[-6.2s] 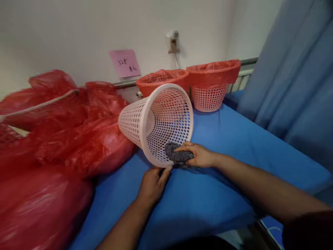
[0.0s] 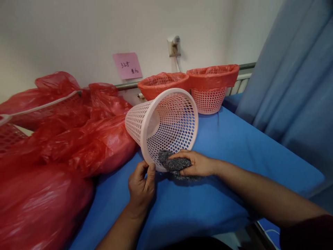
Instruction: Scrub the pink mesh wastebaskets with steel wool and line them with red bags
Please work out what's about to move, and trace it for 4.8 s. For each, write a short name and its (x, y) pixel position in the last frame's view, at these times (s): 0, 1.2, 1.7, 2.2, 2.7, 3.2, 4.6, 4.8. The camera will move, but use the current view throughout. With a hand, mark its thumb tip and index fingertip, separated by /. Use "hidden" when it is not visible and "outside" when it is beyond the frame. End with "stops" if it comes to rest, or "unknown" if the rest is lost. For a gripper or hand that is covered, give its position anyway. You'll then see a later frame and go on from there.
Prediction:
gray steel wool scrubber: (174, 164) (183, 149) (190, 131) (180, 153) (177, 160) (187, 134) (192, 121) (187, 109)
left hand: (153, 165)/(156, 168) (154, 162)/(155, 170) (152, 163)/(154, 171) (164, 167)/(166, 167) (167, 167)/(166, 168) (153, 166)/(152, 169) (151, 164)/(154, 173) (151, 164)/(154, 174)
right hand: (181, 174)/(168, 160) (189, 159)/(178, 148) (196, 143)/(189, 131) (191, 159)/(178, 150) (183, 169)/(172, 156) (196, 142)/(186, 135) (195, 127)/(192, 120) (188, 111)/(187, 102)

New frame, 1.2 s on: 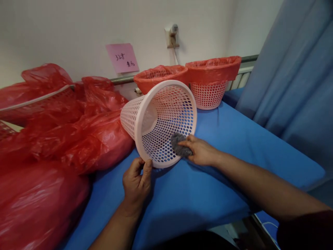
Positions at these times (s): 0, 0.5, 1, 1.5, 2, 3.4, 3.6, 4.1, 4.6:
pink mesh wastebasket: (160, 124) (160, 124) (159, 122) (160, 124) (160, 125) (158, 127) (157, 128) (158, 129) (157, 113)
gray steel wool scrubber: (181, 145) (188, 127) (178, 149) (175, 156) (186, 130) (190, 117) (185, 103) (180, 150) (123, 142)
left hand: (151, 159)/(151, 166) (148, 159)/(150, 168) (161, 163)/(164, 164) (164, 164)/(163, 164) (150, 163)/(148, 166) (147, 161)/(151, 170) (147, 161)/(151, 170) (146, 162)/(151, 172) (153, 165)/(151, 173)
right hand: (187, 155)/(176, 144) (195, 139)/(188, 127) (189, 155)/(176, 146) (180, 165)/(170, 152) (195, 138)/(184, 131) (194, 123)/(190, 116) (186, 105)/(185, 95) (188, 162)/(178, 150) (146, 151)/(123, 136)

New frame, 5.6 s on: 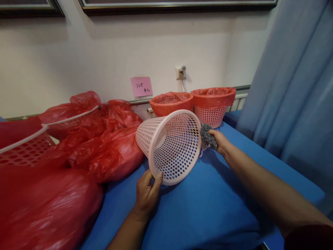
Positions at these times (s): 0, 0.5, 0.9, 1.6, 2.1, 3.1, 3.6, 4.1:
pink mesh wastebasket: (169, 146) (167, 137) (171, 141) (171, 139) (170, 142) (169, 151) (172, 133) (168, 146)
gray steel wool scrubber: (208, 137) (184, 189) (194, 164) (168, 185) (205, 152) (167, 110) (145, 155) (203, 149)
left hand: (162, 172)/(165, 173) (160, 167)/(161, 166) (159, 173)/(166, 181) (157, 173)/(167, 173) (156, 170)/(160, 169) (164, 177)/(167, 183) (165, 178)/(168, 179) (160, 175)/(165, 178)
right hand: (204, 136)/(201, 135) (183, 174)/(174, 177) (193, 162)/(188, 156) (178, 194)/(170, 194) (209, 158)/(202, 152) (178, 127)/(165, 110) (162, 162)/(146, 159) (200, 145)/(199, 143)

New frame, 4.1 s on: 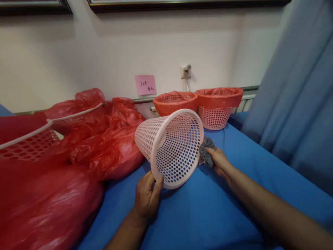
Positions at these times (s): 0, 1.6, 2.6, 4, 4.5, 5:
gray steel wool scrubber: (207, 151) (202, 158) (199, 126) (182, 174) (142, 192) hidden
left hand: (161, 177)/(166, 180) (166, 176)/(168, 171) (162, 172)/(166, 175) (163, 177)/(167, 184) unknown
right hand: (203, 147)/(202, 145) (200, 155)/(199, 154) (201, 127)/(202, 121) (190, 187)/(181, 175) (164, 200)/(146, 192) unknown

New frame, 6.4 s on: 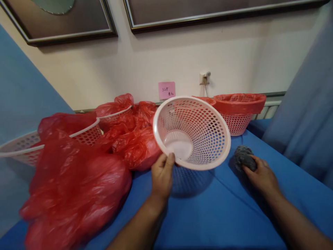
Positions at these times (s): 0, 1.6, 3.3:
pink mesh wastebasket: (190, 134) (210, 139) (210, 139)
gray steel wool scrubber: (244, 159) (247, 167) (247, 167)
red plastic bag: hidden (114, 138) (160, 178)
left hand: (173, 153)/(178, 160) (121, 126)/(115, 123) (122, 154)/(119, 160)
right hand: (244, 164)/(248, 156) (193, 191)/(184, 191) (189, 191)/(190, 181)

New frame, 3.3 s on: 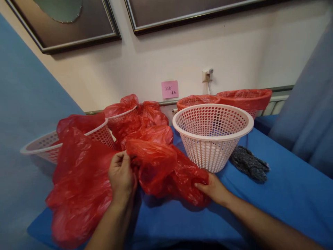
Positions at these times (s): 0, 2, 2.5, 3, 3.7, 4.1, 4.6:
red plastic bag: (165, 172) (165, 180) (150, 118) (204, 105) (210, 108) (209, 106) (211, 108)
right hand: (193, 184)/(193, 176) (227, 184)/(221, 176) (278, 105)/(292, 87) (238, 101)/(238, 78) (250, 101)/(240, 101) (253, 101)/(239, 99) (259, 123)/(246, 116)

